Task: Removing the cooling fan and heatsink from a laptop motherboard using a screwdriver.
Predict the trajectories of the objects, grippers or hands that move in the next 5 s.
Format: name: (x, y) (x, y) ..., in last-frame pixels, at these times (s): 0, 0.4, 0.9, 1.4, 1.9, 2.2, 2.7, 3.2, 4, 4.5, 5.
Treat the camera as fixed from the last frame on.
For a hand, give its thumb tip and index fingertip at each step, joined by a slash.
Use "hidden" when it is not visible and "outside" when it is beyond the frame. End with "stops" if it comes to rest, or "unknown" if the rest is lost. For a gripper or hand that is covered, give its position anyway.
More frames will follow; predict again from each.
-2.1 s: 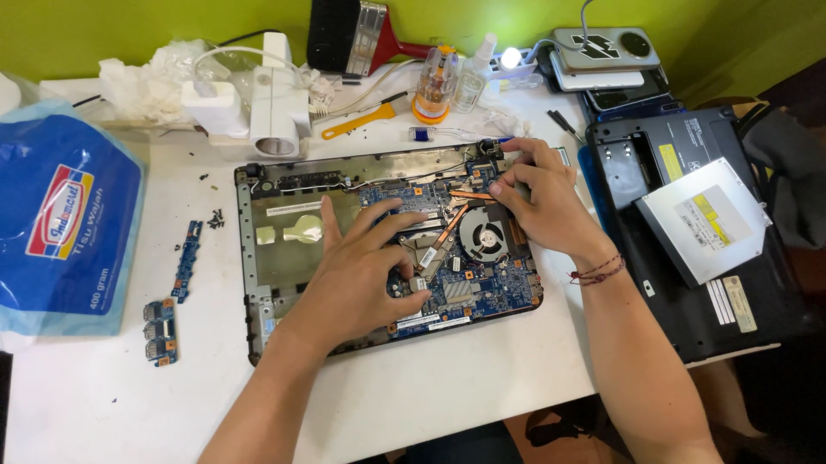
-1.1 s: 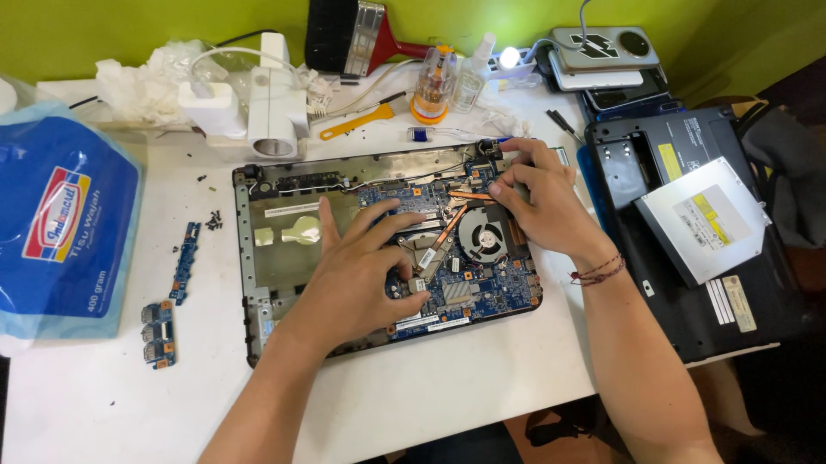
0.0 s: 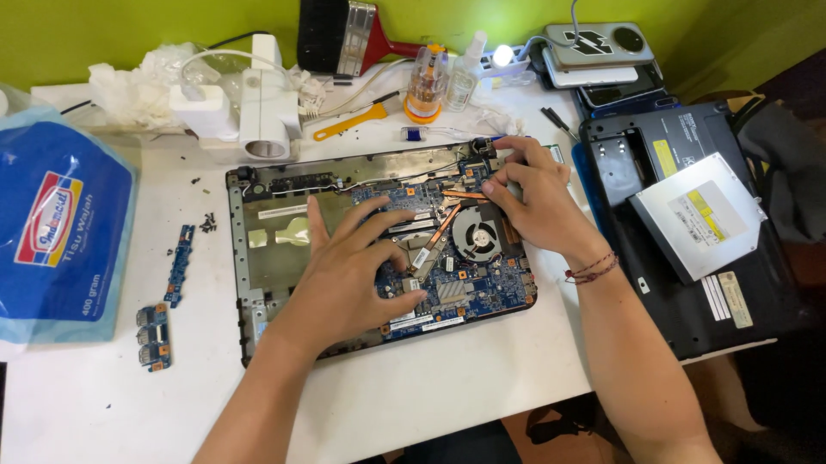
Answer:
left hand: (423, 297)/(394, 281) (434, 225)/(439, 217) (445, 203)/(442, 206) (443, 187)/(433, 193) (444, 282)/(420, 239) (431, 265)/(414, 242) (434, 259)/(416, 239) stops
right hand: (487, 187)/(497, 202) (487, 185)/(494, 197) (487, 186)/(494, 197) (488, 185)/(496, 196) (491, 184)/(497, 195) (491, 183)/(498, 195) (494, 185)/(498, 199) (493, 184)/(499, 198) (489, 186)/(496, 199) (519, 156)/(526, 153) (544, 171)/(559, 148)

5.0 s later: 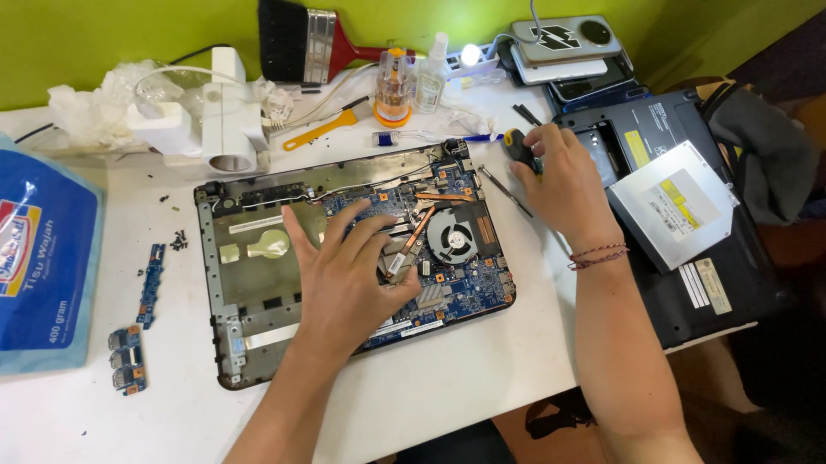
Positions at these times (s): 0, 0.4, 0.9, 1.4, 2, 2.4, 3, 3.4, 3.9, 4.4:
cooling fan with copper heatsink: (445, 231) (446, 232) (446, 231) (448, 231) (447, 231) (447, 232) (448, 232) (448, 232) (448, 231) (435, 214)
thin metal screwdriver: (506, 192) (501, 188) (533, 167) (520, 228) (508, 229) (507, 236) (509, 239) (527, 229) (537, 226) (549, 218)
black and yellow screwdriver: (525, 156) (526, 175) stops
left hand: (409, 262)/(393, 248) (409, 261)/(392, 246) (407, 263)/(391, 248) (408, 264)/(394, 247) (409, 262)/(393, 247) (409, 261)/(393, 247) (409, 262)/(393, 248) (409, 262)/(393, 248) (409, 262)/(393, 247) (397, 251)/(378, 238)
right hand: (518, 169)/(530, 145) (495, 185)/(507, 173) (536, 159)/(575, 96) (515, 231)/(537, 208) (502, 239)/(519, 220) (491, 242)/(507, 228) (494, 244)/(508, 233) (547, 226)/(562, 203) (560, 213)/(575, 196) (530, 197)/(531, 184)

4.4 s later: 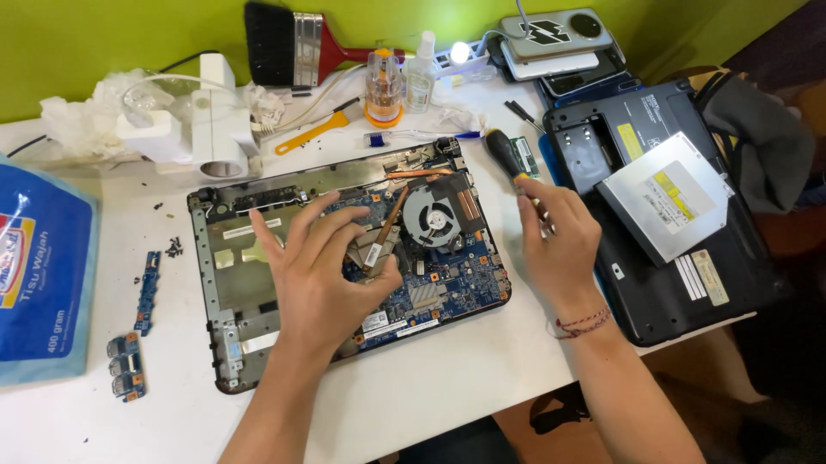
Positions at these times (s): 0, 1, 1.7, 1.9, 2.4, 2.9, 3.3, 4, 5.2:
thin metal screwdriver: (541, 214) (510, 209) (510, 209) (510, 209) (510, 209) hidden hidden hidden hidden
left hand: (389, 251)/(369, 239) (382, 246)/(362, 239) (388, 244)/(366, 239) (391, 246)/(371, 239) (401, 246)/(377, 243) (400, 246)/(372, 237) (400, 244)/(371, 239) (404, 250)/(377, 245) (415, 261)/(403, 237)
right hand: (522, 193)/(522, 180) (482, 227)/(489, 182) (475, 232)/(480, 197) (474, 234)/(480, 196) (477, 229)/(511, 209) (473, 228)/(504, 215) (478, 225)/(514, 213) (486, 219)/(489, 215) (472, 212)/(477, 211)

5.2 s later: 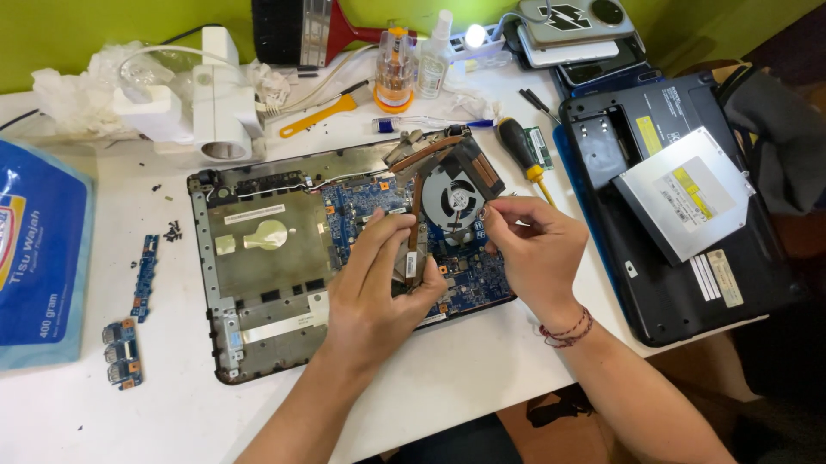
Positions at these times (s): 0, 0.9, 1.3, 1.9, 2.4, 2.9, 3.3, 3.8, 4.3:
cooling fan with copper heatsink: (449, 195) (458, 200) (453, 201) (446, 202) (448, 202) (443, 202) (444, 202) (447, 206) (476, 213)
left hand: (426, 255)/(415, 230) (437, 259)/(423, 239) (441, 259)/(423, 241) (434, 268)/(412, 241) (435, 269)/(413, 243) (431, 272)/(409, 248) (425, 267)/(406, 243) (419, 254)/(419, 244) (438, 262)/(439, 250)
right hand: (484, 206)/(490, 205) (488, 203)/(493, 199) (487, 203)/(492, 198) (484, 204)/(487, 205) (491, 201)/(490, 207) (484, 204)/(482, 206) (490, 209)/(489, 212) (487, 222)/(471, 197) (483, 217)/(466, 193)

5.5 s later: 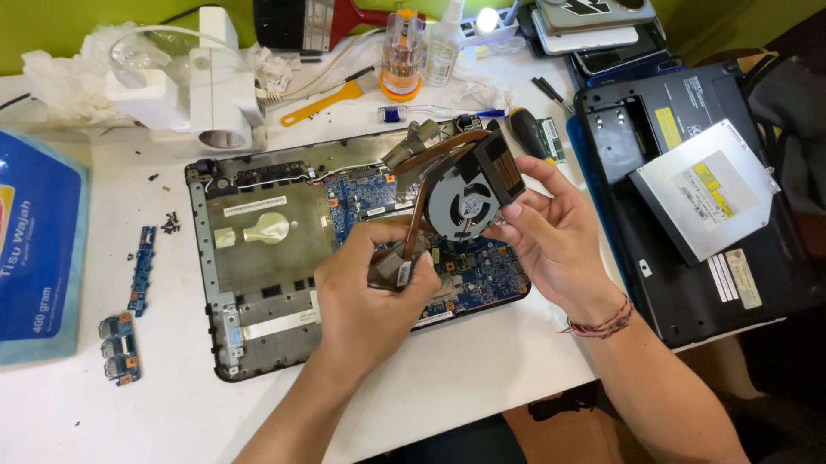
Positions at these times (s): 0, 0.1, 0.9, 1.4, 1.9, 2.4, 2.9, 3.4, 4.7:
cooling fan with copper heatsink: (458, 200) (458, 201) (470, 205) (475, 208) (503, 225) (506, 217) (504, 219) (491, 237) (489, 244)
left hand: (419, 257)/(407, 240) (420, 257)/(409, 244) (429, 258)/(421, 254) (431, 258)/(427, 253) (452, 279)/(454, 262) (454, 269)/(457, 258) (449, 273)/(444, 259) (440, 267)/(439, 271) (434, 267)/(437, 270)
right hand: (511, 212)/(517, 170) (513, 212)/(519, 172) (506, 209)/(522, 175) (505, 216)/(512, 169) (505, 208)/(514, 181) (501, 207)/(524, 192) (510, 204)/(516, 181) (517, 205)/(502, 161) (473, 251)/(482, 207)

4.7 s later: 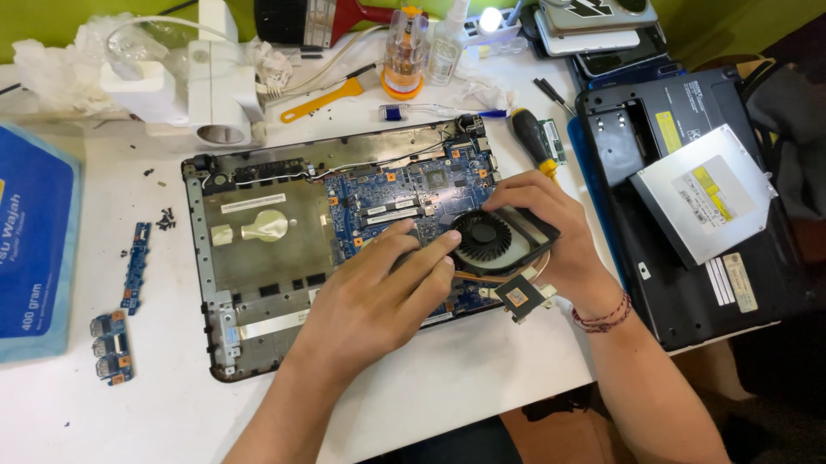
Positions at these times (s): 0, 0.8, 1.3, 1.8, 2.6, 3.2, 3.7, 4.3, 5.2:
cooling fan with copper heatsink: (493, 244) (458, 211) (454, 201) (458, 199) (492, 248) (488, 246) (491, 248) (488, 242) (451, 201)
left hand: (438, 266)/(441, 268) (412, 246)/(416, 232) (413, 244)/(415, 229) (420, 246)/(419, 232) (449, 271)/(440, 274) (448, 267)/(444, 272) (447, 267)/(442, 272) (444, 260)/(442, 268) (407, 240)/(399, 220)
right hand: (476, 250)/(486, 206) (494, 215)/(509, 165) (498, 213)/(505, 171) (498, 217)/(512, 168) (582, 230)/(494, 208) (552, 250)/(484, 208) (557, 248)/(530, 172) (556, 241)/(546, 165) (496, 210)/(526, 189)

